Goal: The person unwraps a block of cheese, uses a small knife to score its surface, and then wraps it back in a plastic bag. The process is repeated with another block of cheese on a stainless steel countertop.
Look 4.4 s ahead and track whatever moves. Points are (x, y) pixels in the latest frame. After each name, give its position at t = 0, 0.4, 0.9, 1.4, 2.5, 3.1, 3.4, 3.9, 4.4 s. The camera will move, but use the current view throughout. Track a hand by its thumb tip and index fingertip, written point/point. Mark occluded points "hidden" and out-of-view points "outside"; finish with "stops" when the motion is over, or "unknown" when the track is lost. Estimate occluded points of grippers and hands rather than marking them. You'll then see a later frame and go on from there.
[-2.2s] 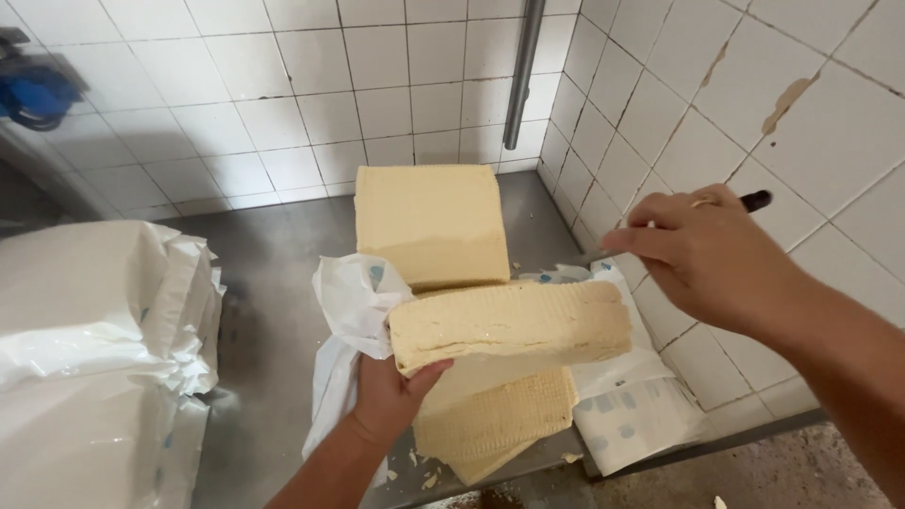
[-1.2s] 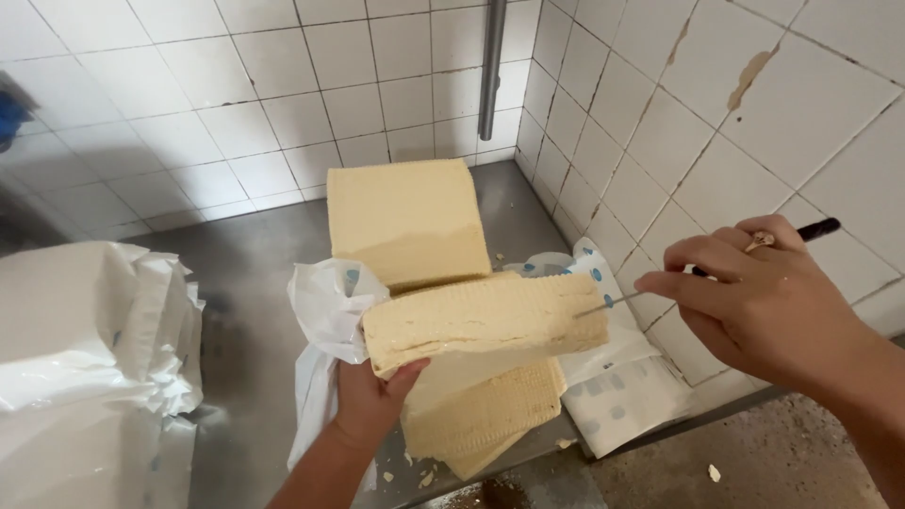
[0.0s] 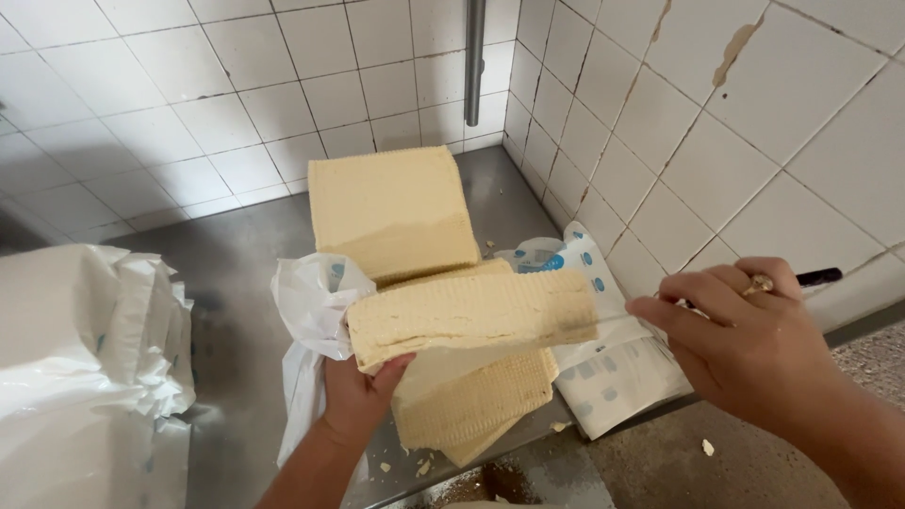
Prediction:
pale yellow cheese block: (474, 322) (470, 319) (460, 316) (470, 299) (430, 295) (428, 292) (431, 288) (426, 288) (431, 293)
small black-handled knife: (665, 308) (665, 286) (647, 432) (549, 468) (437, 314) (433, 312) (435, 303) (419, 330) (409, 328)
crumpled empty white plastic bag: (314, 322) (311, 321) (314, 312) (242, 268) (259, 274) (258, 272) (259, 270) (257, 273) (258, 279)
left hand: (405, 351)/(377, 306) (403, 349)/(376, 304) (391, 347)/(377, 315) (378, 327)/(338, 353) (375, 256)/(364, 291) (362, 256)/(362, 259) (363, 255)/(364, 268) (362, 257)/(363, 260) (371, 263)/(359, 270)
right hand: (685, 308)/(641, 310) (687, 289)/(641, 287) (661, 424)/(653, 444) (546, 462)/(552, 471) (479, 351)/(452, 320) (463, 349)/(444, 316) (461, 345)/(443, 311) (447, 357)/(422, 333) (452, 341)/(419, 324)

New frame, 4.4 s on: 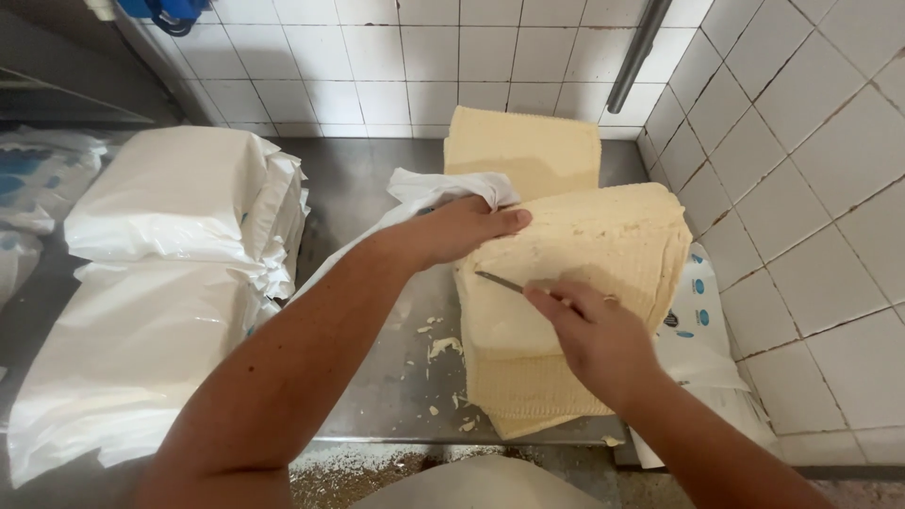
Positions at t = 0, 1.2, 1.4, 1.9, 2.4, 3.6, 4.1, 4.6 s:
pale yellow cheese block: (573, 260) (557, 250) (556, 255) (549, 247) (551, 253) (561, 267) stops
small black-handled knife: (523, 290) (524, 270) (538, 285) (524, 267) (533, 279) (523, 300) (529, 304) (531, 324)
crumpled empty white plastic bag: (417, 197) (400, 208) (400, 209) (394, 210) (393, 211) stops
left hand: (534, 211)/(500, 218) (522, 213)/(499, 221) (519, 211)/(501, 220) (520, 211)/(503, 243) (518, 210)/(510, 231) (519, 210)/(497, 226) stops
right hand: (561, 317)/(535, 289) (574, 315)/(534, 274) (598, 326)/(552, 287) (587, 304)/(539, 263) (605, 313)/(551, 273) (565, 313)/(528, 288) (569, 325)/(531, 302) (573, 335)/(535, 316)

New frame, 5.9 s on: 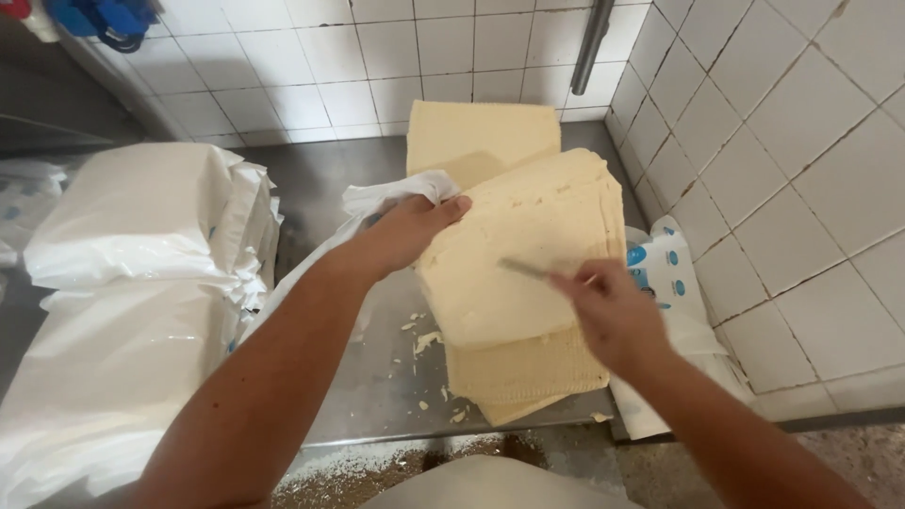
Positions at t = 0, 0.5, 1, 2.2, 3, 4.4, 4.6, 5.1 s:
small black-handled knife: (546, 274) (598, 223) (575, 265) (563, 293) (535, 331) (620, 228) (617, 195) (618, 201)
left hand: (461, 192)/(448, 235) (464, 190)/(448, 237) (471, 194)/(453, 219) (472, 198)/(453, 215) (476, 190)/(454, 202) (465, 190)/(448, 226) (460, 190)/(439, 243) (472, 197)/(448, 244)
right hand: (573, 290)/(555, 269) (619, 265)/(599, 239) (596, 266)/(594, 276) (586, 293)/(580, 296) (560, 348)/(545, 332) (651, 251)/(637, 242) (671, 211)/(621, 202) (683, 220)/(628, 214)

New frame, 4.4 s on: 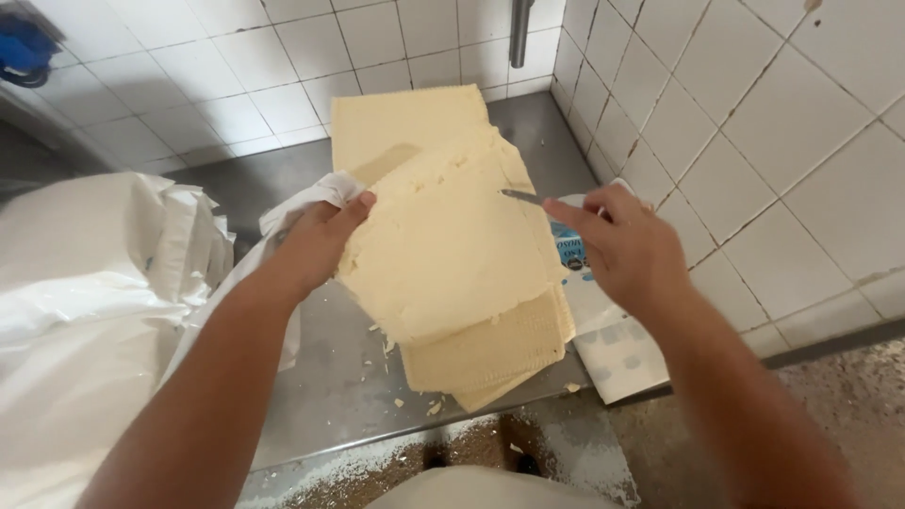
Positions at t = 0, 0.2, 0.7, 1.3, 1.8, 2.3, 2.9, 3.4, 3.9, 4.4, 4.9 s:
small black-handled knife: (543, 202) (523, 171) (530, 176) (531, 174) (564, 233) (504, 315) (473, 328) (528, 297) (496, 359) (500, 381) (493, 341)
left hand: (370, 187)/(367, 226) (365, 188)/(357, 245) (376, 194)/(368, 244) (376, 197)/(369, 243) (370, 198)/(369, 235) (366, 190)/(362, 246) (363, 185)/(362, 231) (360, 186)/(355, 214) (363, 188)/(356, 210) (364, 186)/(361, 210) (359, 186)/(357, 226)
right hand: (575, 222)/(561, 215) (578, 180)/(529, 178) (594, 187)/(542, 188) (598, 191)/(548, 190) (635, 239)/(575, 221) (537, 311)/(526, 296) (489, 340)/(493, 340) (542, 335)/(524, 310) (513, 365)/(514, 373) (499, 385)/(502, 392) (519, 374)/(496, 355)

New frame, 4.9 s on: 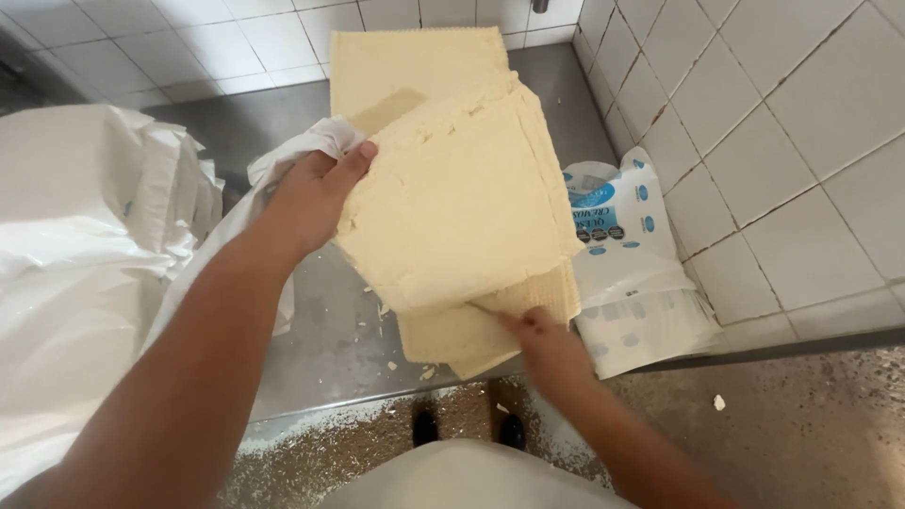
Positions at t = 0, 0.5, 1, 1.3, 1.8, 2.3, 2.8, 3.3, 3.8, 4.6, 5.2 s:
small black-handled knife: (496, 315) (472, 373) (531, 280) (543, 276) (535, 293) (489, 324) (452, 305) (465, 286) (517, 411) (568, 325) (540, 127)
crumpled empty white plastic bag: (257, 189) (253, 195) (247, 209) (248, 206) (252, 203) (247, 203) (246, 202) (237, 207) (238, 208) (243, 212) (245, 213)
left hand: (366, 142)/(361, 187) (370, 139)/(362, 202) (366, 143)/(360, 196) (366, 142)/(360, 203) (360, 148)/(358, 176) (359, 145)/(360, 168) (367, 136)/(357, 188) (365, 139)/(355, 182) (356, 142)/(359, 188) (359, 149)/(361, 184) (373, 163)/(361, 204)
right hand: (522, 350)/(499, 330) (477, 386)/(464, 378) (540, 306)/(528, 279) (547, 305)/(534, 278) (536, 323)/(527, 296) (514, 327)/(507, 327) (478, 324)/(448, 302) (499, 303)/(471, 286) (535, 409)/(520, 410) (589, 355)/(573, 350) (583, 164)/(559, 141)

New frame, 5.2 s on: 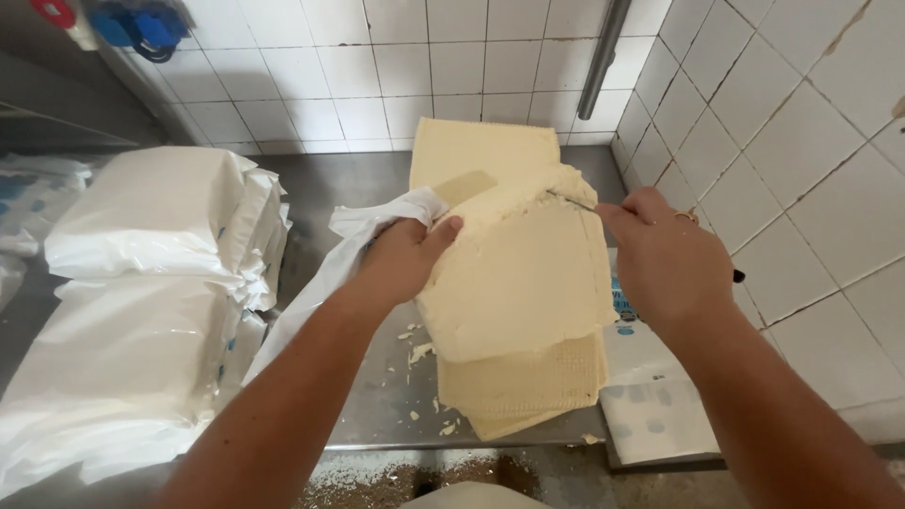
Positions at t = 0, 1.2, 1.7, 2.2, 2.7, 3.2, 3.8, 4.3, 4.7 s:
small black-handled knife: (594, 209) (556, 261) (573, 241) (534, 275) (513, 319) (525, 324) (527, 301) (505, 266) (507, 332)
right hand: (628, 243)/(609, 222) (569, 298)/(552, 275) (576, 282)/(560, 253) (563, 292)/(543, 269) (546, 334)/(518, 317) (555, 342)/(529, 323) (550, 333)/(522, 317) (539, 299)/(510, 286) (527, 334)/(515, 329)

